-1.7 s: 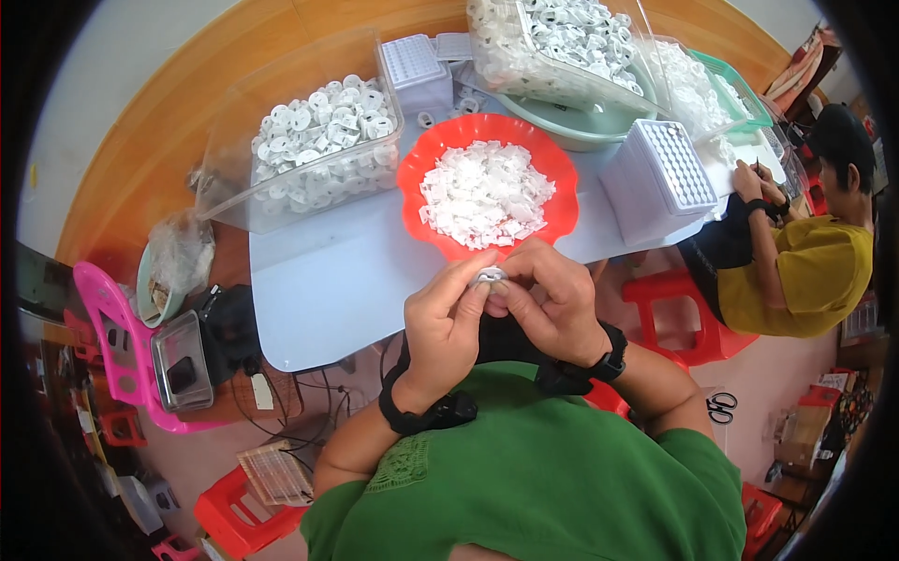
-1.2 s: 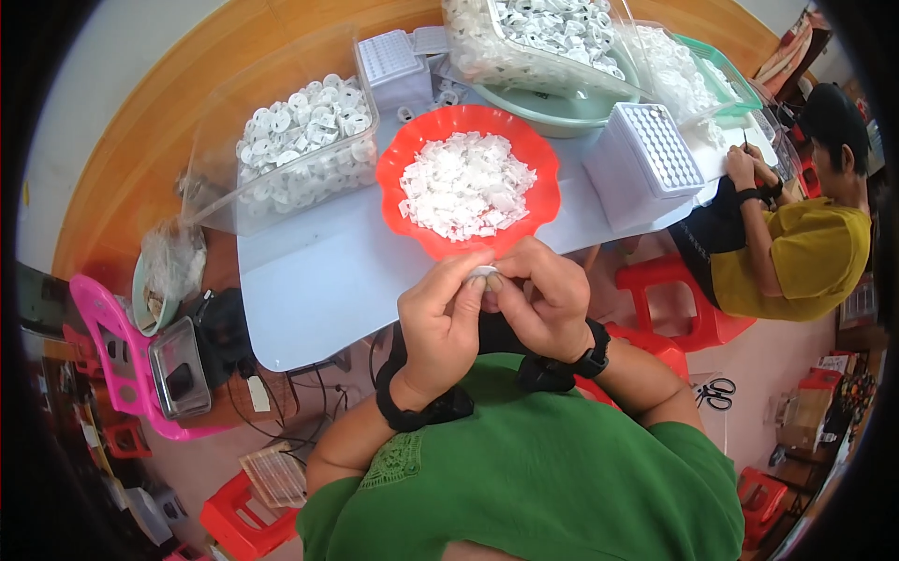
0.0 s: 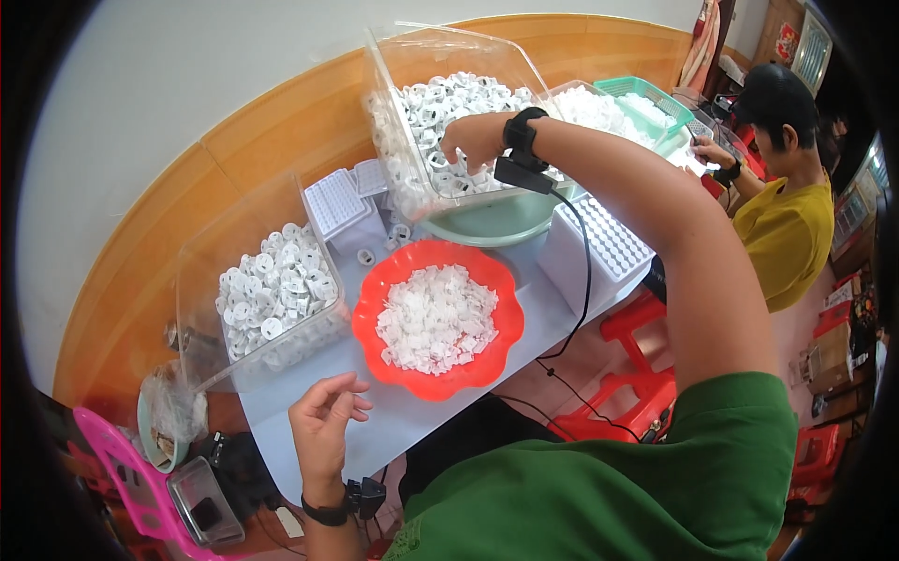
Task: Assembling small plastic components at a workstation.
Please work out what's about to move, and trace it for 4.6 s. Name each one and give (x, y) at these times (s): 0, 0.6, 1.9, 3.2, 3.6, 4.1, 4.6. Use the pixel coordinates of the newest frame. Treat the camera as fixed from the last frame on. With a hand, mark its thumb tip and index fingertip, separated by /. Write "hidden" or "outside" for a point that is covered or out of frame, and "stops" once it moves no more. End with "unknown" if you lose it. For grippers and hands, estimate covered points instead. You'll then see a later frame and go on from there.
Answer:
round white plastic housing: hidden hidden (455, 401) hidden (464, 389) (482, 400) (482, 408)
left hand: (351, 393)/(354, 376) (378, 412)/(381, 398) (454, 419)/(451, 383) unknown
right hand: (475, 170)/(456, 163) (473, 149)/(464, 156) (464, 396)/(473, 401) (597, 194)/(587, 192) (605, 195)/(607, 191) (515, 395)/(520, 393) (500, 410)/(509, 407)

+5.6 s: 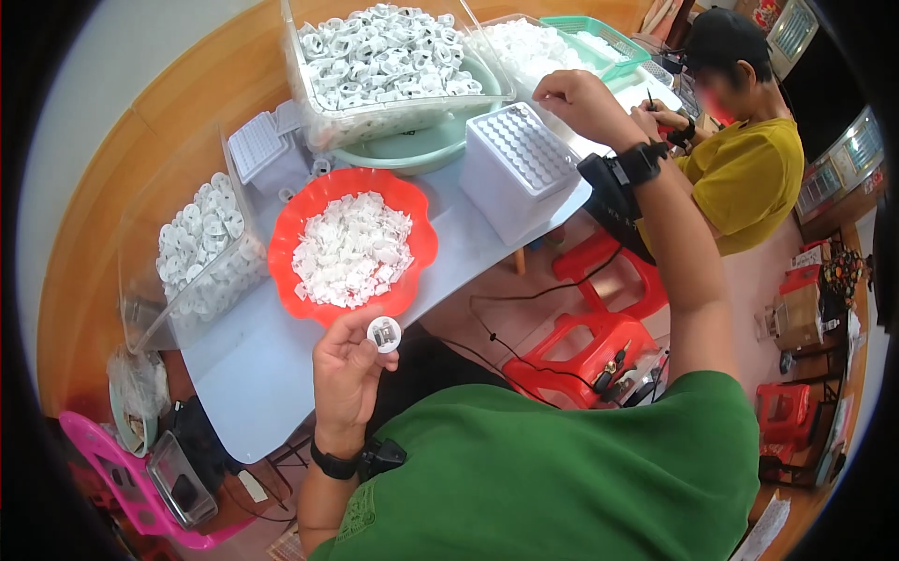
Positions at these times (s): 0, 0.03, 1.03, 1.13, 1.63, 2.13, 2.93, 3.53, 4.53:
round white plastic housing: (384, 334) (385, 332) (380, 333) (378, 335) (373, 337) (391, 347) (390, 342) (392, 344) (403, 343)
small silver button cell: hidden hidden hidden hidden hidden (417, 326) (395, 336) (395, 342) hidden
left hand: (372, 340)/(375, 311) (372, 338)/(376, 310) (366, 340)/(374, 312) (364, 340)/(373, 314) (353, 343)/(366, 320) (377, 358)/(385, 331) (381, 351)/(388, 326) (384, 355)/(388, 333) (398, 348)/(405, 327)
right hand: (544, 106)/(539, 104) (542, 102)/(537, 99) (525, 124)/(525, 119) (528, 125)/(528, 120) (542, 106)/(544, 105) (431, 325)/(430, 317) (410, 335)/(413, 333) (413, 345)/(421, 341) (423, 343)/(429, 340)

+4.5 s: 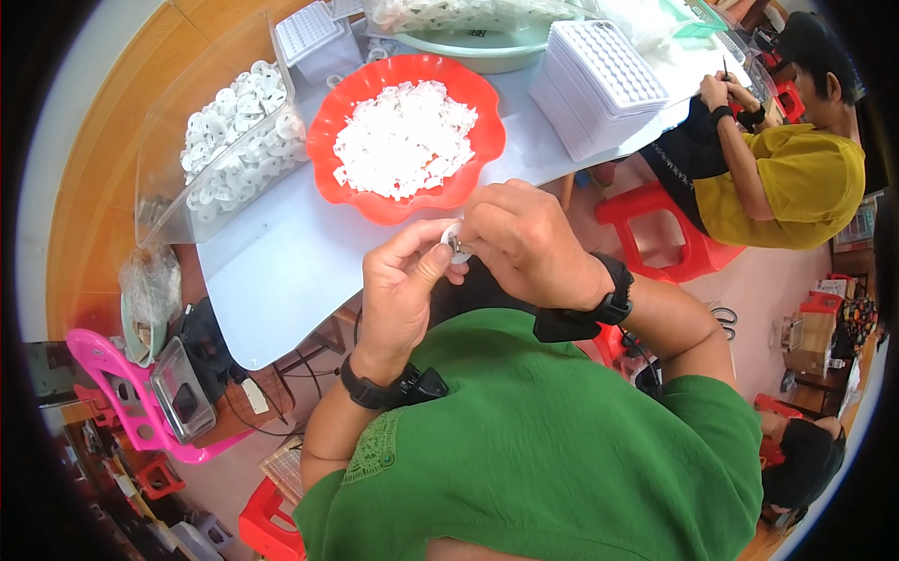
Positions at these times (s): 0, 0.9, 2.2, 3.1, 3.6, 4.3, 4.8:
round white plastic housing: (455, 243) (403, 253) (377, 242) (410, 227) (413, 234) (415, 235) (423, 229)
small white plastic cover: hidden hidden (422, 150) (412, 224) (416, 235) (424, 232) (429, 230)
left hand: (449, 247)/(459, 225) (394, 259)/(410, 236) (352, 250)/(379, 225) (390, 234)/(410, 206) (396, 241)/(414, 209) (409, 240)/(415, 219) (407, 242)/(422, 200)
right hand: (479, 245)/(487, 242) (468, 192)/(476, 183) (435, 154)/(420, 145) (430, 220)/(427, 212) (436, 229)/(430, 223) (426, 234)/(431, 225) (432, 228)/(436, 218)

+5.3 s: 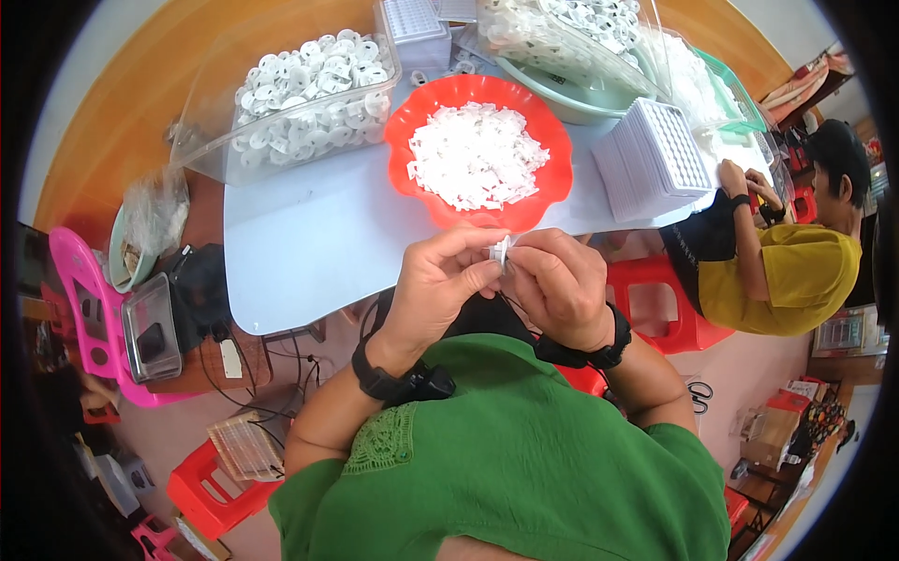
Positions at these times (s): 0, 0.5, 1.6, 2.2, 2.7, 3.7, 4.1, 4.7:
round white plastic housing: hidden hidden hidden hidden hidden (460, 228) (474, 241) (446, 250)
left hand: (499, 266)/(507, 235) (497, 263)/(502, 235) (397, 192)/(416, 179) (397, 218)/(414, 209) (406, 226)/(423, 216) (442, 223)/(469, 213) (444, 228)/(481, 230) (434, 250)/(460, 234)
right hand: (518, 266)/(520, 254) (516, 261)/(517, 251) (555, 42)/(536, 35) (574, 43)/(569, 40) (581, 25)/(579, 29) (496, 225)/(484, 220) (490, 233)/(492, 235) (605, 223)/(603, 209)

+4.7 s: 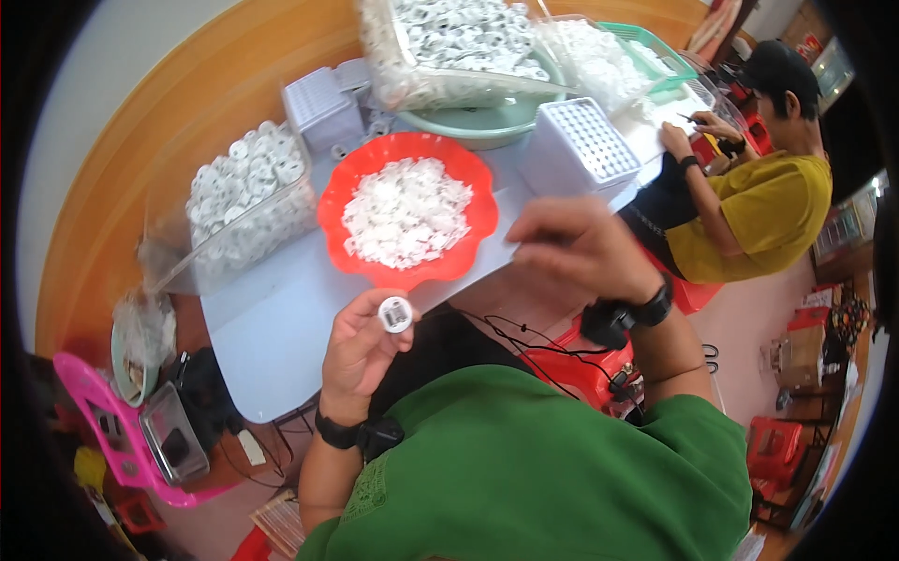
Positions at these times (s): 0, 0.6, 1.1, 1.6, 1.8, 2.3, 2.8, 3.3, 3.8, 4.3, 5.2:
round white plastic housing: (395, 314) (420, 299) (427, 295) (423, 298) (421, 299) (456, 291) (432, 290) (345, 272) (326, 270) (307, 297) (303, 284)
small silver button cell: hidden hidden (589, 99) (560, 149) (542, 178) (474, 284) hidden hidden hidden hidden hidden
left hand: (383, 318)/(405, 296) (399, 300)/(424, 282) (406, 297)/(429, 282) unknown
right hand: (527, 251)/(523, 238) (603, 102)/(595, 95) (594, 104)/(588, 98) (597, 98)/(597, 99) (615, 90)/(613, 90) (496, 281)/(487, 277) (462, 278)/(458, 270) (620, 226)/(615, 226) (667, 262)/(660, 259) (689, 291)/(682, 287) (648, 275)/(643, 276)

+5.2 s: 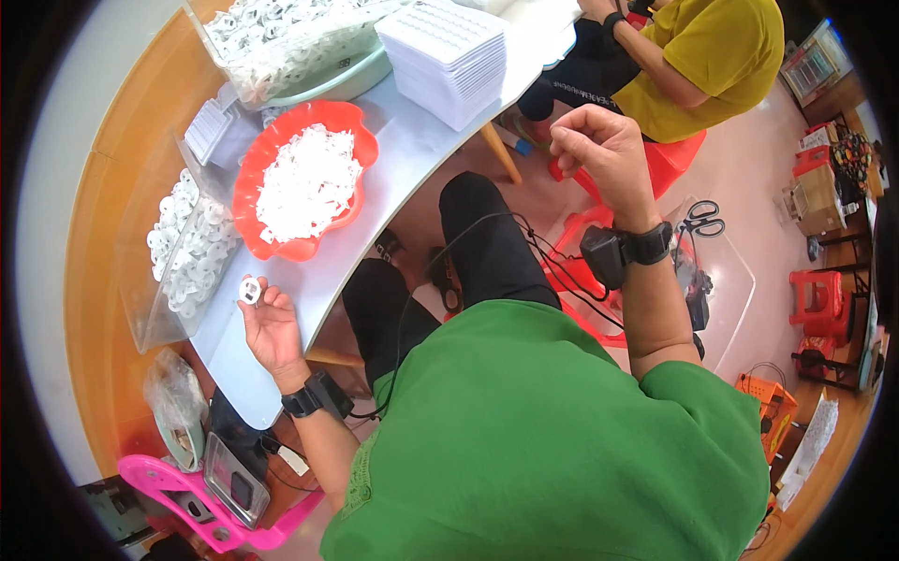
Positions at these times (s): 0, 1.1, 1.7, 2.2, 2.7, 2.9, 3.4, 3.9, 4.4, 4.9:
round white plastic housing: (250, 290) (260, 292) (279, 299) (281, 294) (280, 292) (278, 293) (278, 287) (272, 285) (266, 283) (265, 281)
left hand: (239, 303)/(248, 276) (250, 303)/(257, 279) (269, 305)/(276, 288) (269, 300)/(279, 283) (268, 301)/(277, 284) (266, 301)/(275, 282) (267, 295)/(275, 276) (262, 294)/(269, 275) (258, 292)/(264, 273) (254, 290)/(262, 273)
right hand: (560, 133)/(556, 137) (516, 198)/(522, 195) (530, 82)/(537, 67) (535, 82)/(540, 75) (531, 81)/(537, 76) (529, 79)/(534, 74) (529, 76)/(532, 69) (517, 70)/(530, 67) (512, 68)/(526, 67) (532, 72)/(545, 72)

